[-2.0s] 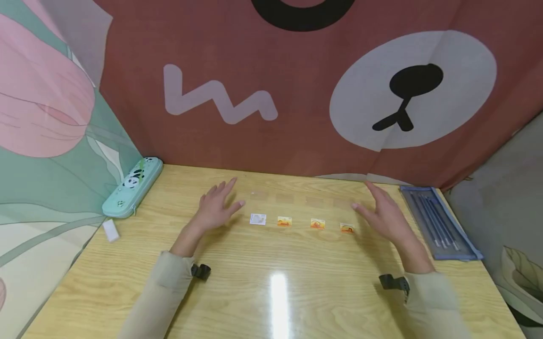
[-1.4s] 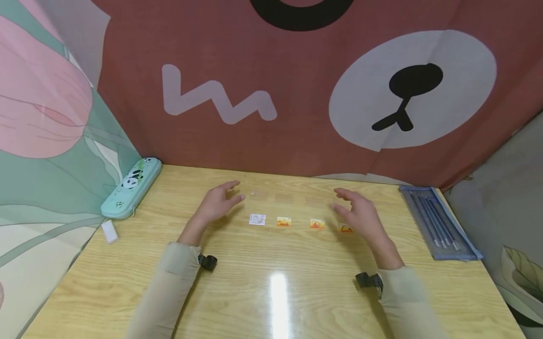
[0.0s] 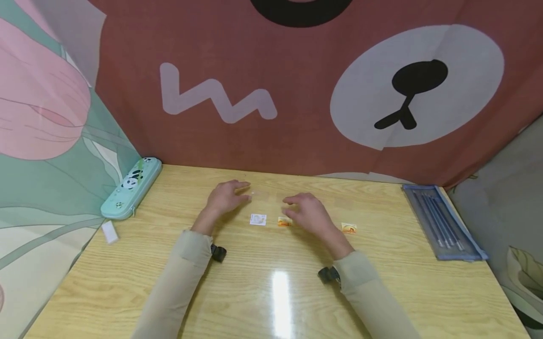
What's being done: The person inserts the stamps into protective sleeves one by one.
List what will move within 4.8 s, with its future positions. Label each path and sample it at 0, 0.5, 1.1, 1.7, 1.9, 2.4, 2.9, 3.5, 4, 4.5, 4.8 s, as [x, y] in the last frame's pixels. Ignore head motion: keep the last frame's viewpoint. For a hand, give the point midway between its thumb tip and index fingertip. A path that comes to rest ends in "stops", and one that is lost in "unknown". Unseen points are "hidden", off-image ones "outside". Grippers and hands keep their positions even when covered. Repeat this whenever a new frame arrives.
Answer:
white postage stamp: [258, 219] [258, 219] [258, 219] [258, 219] [257, 219] [256, 219] [254, 218] [262, 198] [288, 187] [312, 182] [324, 179]
clear plastic stamp sleeve: [259, 196] [259, 196] [259, 196] [259, 195] [260, 194] [259, 193] [256, 187] [253, 187] [259, 190] [271, 188] [277, 186]
left hand: [252, 190] [254, 192] [255, 194] [255, 194] [254, 194] [252, 190] [250, 187] [250, 185] [258, 187] [268, 186] [274, 184]
right hand: [285, 207] [273, 212] [265, 218] [264, 219] [264, 220] [263, 221] [262, 216] [268, 198] [293, 186] [318, 179] [331, 177]

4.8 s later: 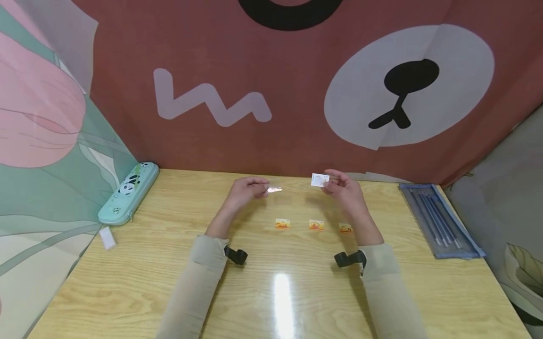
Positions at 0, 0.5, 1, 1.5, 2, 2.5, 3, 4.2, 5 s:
white postage stamp: [320, 180] [327, 182] [322, 184] [320, 182] [317, 184] [313, 185] [311, 185] stops
clear plastic stamp sleeve: [273, 188] [277, 188] [280, 194] [278, 193] [280, 192] [278, 192] [279, 186] [283, 186] [288, 188]
left hand: [270, 185] [277, 187] [280, 191] [280, 188] [281, 185] [282, 182] [285, 185] [286, 183] [289, 187]
right hand: [327, 178] [333, 179] [329, 183] [328, 183] [325, 184] [321, 185] [320, 185] stops

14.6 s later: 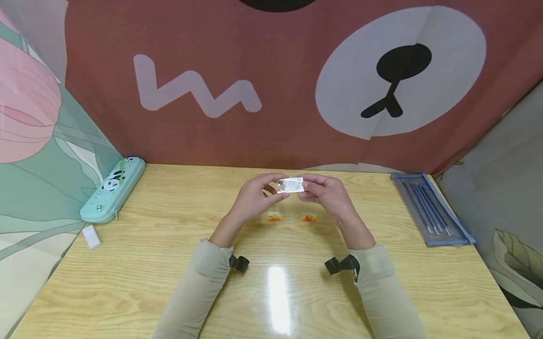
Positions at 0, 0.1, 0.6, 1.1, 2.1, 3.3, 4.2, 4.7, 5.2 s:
white postage stamp: [294, 185] [293, 184] [294, 185] [292, 186] [293, 187] [290, 187] [280, 181] [262, 177] [249, 187]
clear plastic stamp sleeve: [287, 186] [287, 185] [287, 185] [289, 186] [290, 187] [289, 187] [280, 181] [262, 177] [249, 187]
left hand: [291, 187] [290, 186] [290, 185] [292, 187] [293, 188] [292, 187] [283, 183] [262, 177] [250, 186]
right hand: [303, 180] [303, 181] [304, 183] [303, 183] [302, 185] [301, 183] [306, 179] [301, 186] [301, 198]

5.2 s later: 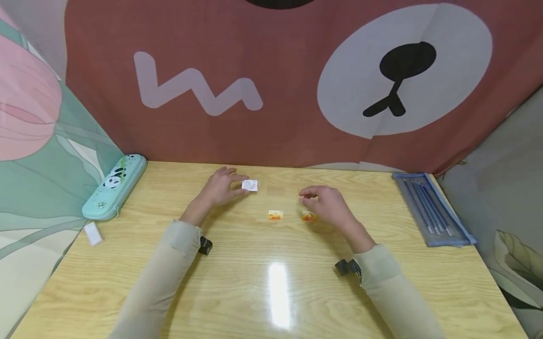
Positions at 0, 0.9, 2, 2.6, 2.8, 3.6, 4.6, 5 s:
orange and yellow postage stamp: [276, 215] [276, 215] [274, 214] [275, 215] [281, 207] [299, 178] stops
clear plastic stamp sleeve: [277, 192] [277, 192] [277, 192] [277, 192] [279, 193] [281, 177] [274, 175] [274, 177]
left hand: [250, 185] [249, 190] [275, 190] [275, 193] [275, 194] [277, 180] stops
right hand: [302, 197] [285, 211] [280, 215] [281, 214] [287, 208] [306, 180] stops

